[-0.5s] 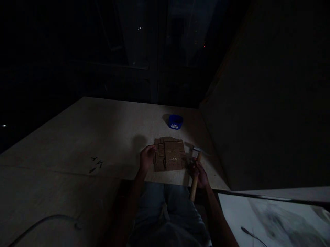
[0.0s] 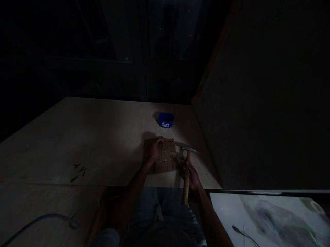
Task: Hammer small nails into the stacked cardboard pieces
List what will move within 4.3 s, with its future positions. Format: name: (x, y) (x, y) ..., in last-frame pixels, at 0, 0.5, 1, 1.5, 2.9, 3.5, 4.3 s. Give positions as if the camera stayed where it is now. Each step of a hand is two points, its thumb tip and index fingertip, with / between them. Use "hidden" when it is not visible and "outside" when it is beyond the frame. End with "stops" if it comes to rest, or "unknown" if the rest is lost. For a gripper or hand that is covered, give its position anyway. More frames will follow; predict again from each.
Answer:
wooden-handled hammer: (187, 169) (186, 169) (180, 162) (179, 163) (177, 163) (177, 163) (179, 159)
small dark nail: (163, 140) (164, 144) stops
left hand: (163, 142)/(165, 141) (164, 145)/(166, 144) (164, 146)/(165, 145) (164, 146)/(166, 145) (165, 149)/(167, 147) stops
right hand: (186, 163)/(184, 159) (183, 162)/(183, 160) (174, 156)/(176, 156) (172, 157)/(175, 156) (171, 157)/(172, 158) (172, 156)/(171, 157) (173, 154)/(171, 156)

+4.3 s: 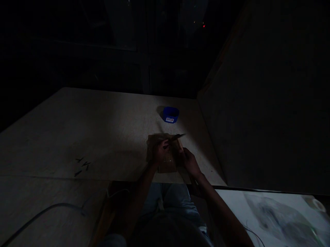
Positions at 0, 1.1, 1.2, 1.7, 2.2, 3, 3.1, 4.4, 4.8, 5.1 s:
wooden-handled hammer: (185, 156) (180, 156) (180, 155) (183, 162) (189, 172) (188, 173) (188, 172) (191, 170) (189, 164) (189, 163)
small dark nail: (78, 173) (78, 173) (78, 173) (78, 173) (78, 173) (70, 179) (71, 179) (166, 143) stops
left hand: (169, 146)/(168, 140) (169, 146)/(169, 141) (169, 146)/(169, 140) (168, 147)/(166, 137) (118, 153)/(116, 149) (74, 179)/(78, 176) (75, 179)/(78, 176) (164, 144)/(167, 143) (167, 144)/(168, 143) (167, 144)/(169, 144)
right hand: (178, 151)/(176, 152) (176, 153)/(175, 154) (176, 153)/(175, 155) (180, 155)/(178, 158) (187, 165)/(185, 169) (183, 168)/(183, 168) (183, 168)/(183, 169) (187, 162)/(186, 165) (185, 157)/(183, 159) (185, 156)/(183, 158)

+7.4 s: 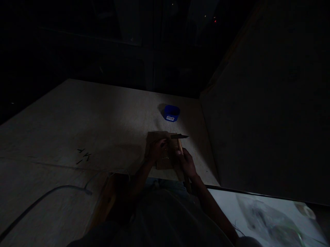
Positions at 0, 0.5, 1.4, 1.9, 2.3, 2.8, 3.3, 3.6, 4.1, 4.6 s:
wooden-handled hammer: (183, 158) (181, 157) (181, 158) (181, 162) (182, 165) (183, 169) (183, 167) (183, 167) (184, 172) (189, 177)
small dark nail: (79, 162) (79, 162) (79, 162) (79, 162) (79, 162) (76, 165) (72, 168) (71, 169) (115, 148) (158, 142)
left hand: (166, 144)/(168, 140) (166, 145)/(167, 138) (165, 144)/(167, 139) (164, 144)/(164, 139) (136, 146)/(136, 143) (88, 164)/(82, 161) (75, 168)/(75, 166) (73, 169)/(78, 166) (112, 150)/(113, 147) (157, 143)/(159, 141)

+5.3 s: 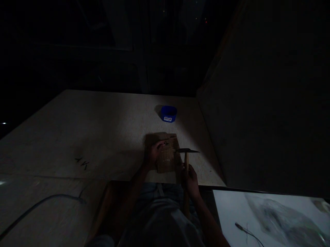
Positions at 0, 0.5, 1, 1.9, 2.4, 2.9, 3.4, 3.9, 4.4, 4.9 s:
wooden-handled hammer: (186, 175) (181, 168) (179, 168) (181, 158) (179, 157) (178, 158) (179, 163) (180, 169) stops
left hand: (163, 144)/(165, 142) (163, 144)/(166, 142) (164, 145)/(166, 142) (165, 146)/(166, 143) (165, 147)/(165, 141) (164, 146)/(165, 142) (168, 146)/(169, 143) (168, 146)/(170, 143) (168, 146)/(169, 145) (149, 145)/(149, 141)
right hand: (183, 166)/(181, 168) (177, 161)/(176, 162) (173, 161)/(173, 161) (175, 153)/(172, 150) (172, 154)/(171, 152) (172, 154)/(170, 153) unknown

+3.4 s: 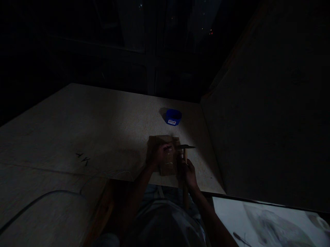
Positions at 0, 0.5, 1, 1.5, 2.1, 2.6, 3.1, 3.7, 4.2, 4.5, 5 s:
wooden-handled hammer: (181, 167) (182, 172) (182, 173) (183, 174) (187, 171) (188, 171) (186, 176) (187, 174) (187, 174) (186, 175) (187, 171)
small dark nail: (86, 163) (86, 163) (86, 163) (86, 163) (86, 163) (83, 164) (147, 145) (162, 144) (166, 145) stops
left hand: (170, 149)/(172, 146) (170, 148)/(172, 146) (170, 148)/(172, 147) (152, 147)/(153, 142) (85, 168)/(80, 167) (87, 166)/(92, 163) (146, 147)/(147, 146) (162, 142)/(162, 143) (166, 147)/(168, 143) stops

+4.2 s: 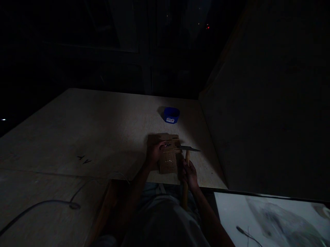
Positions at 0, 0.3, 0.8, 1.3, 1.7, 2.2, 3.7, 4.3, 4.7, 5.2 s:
wooden-handled hammer: (187, 171) (186, 171) (186, 168) (185, 158) (184, 158) (179, 160) (183, 169) (181, 159) (184, 158) (184, 158)
right hand: (184, 162)/(184, 164) (184, 162)/(184, 163) (182, 160)/(182, 162) (179, 153)/(175, 151) (177, 153)/(174, 151) (172, 155)/(170, 153) (180, 161)/(177, 162) (175, 154)/(173, 154) (177, 153)/(174, 153) (177, 153)/(174, 153)

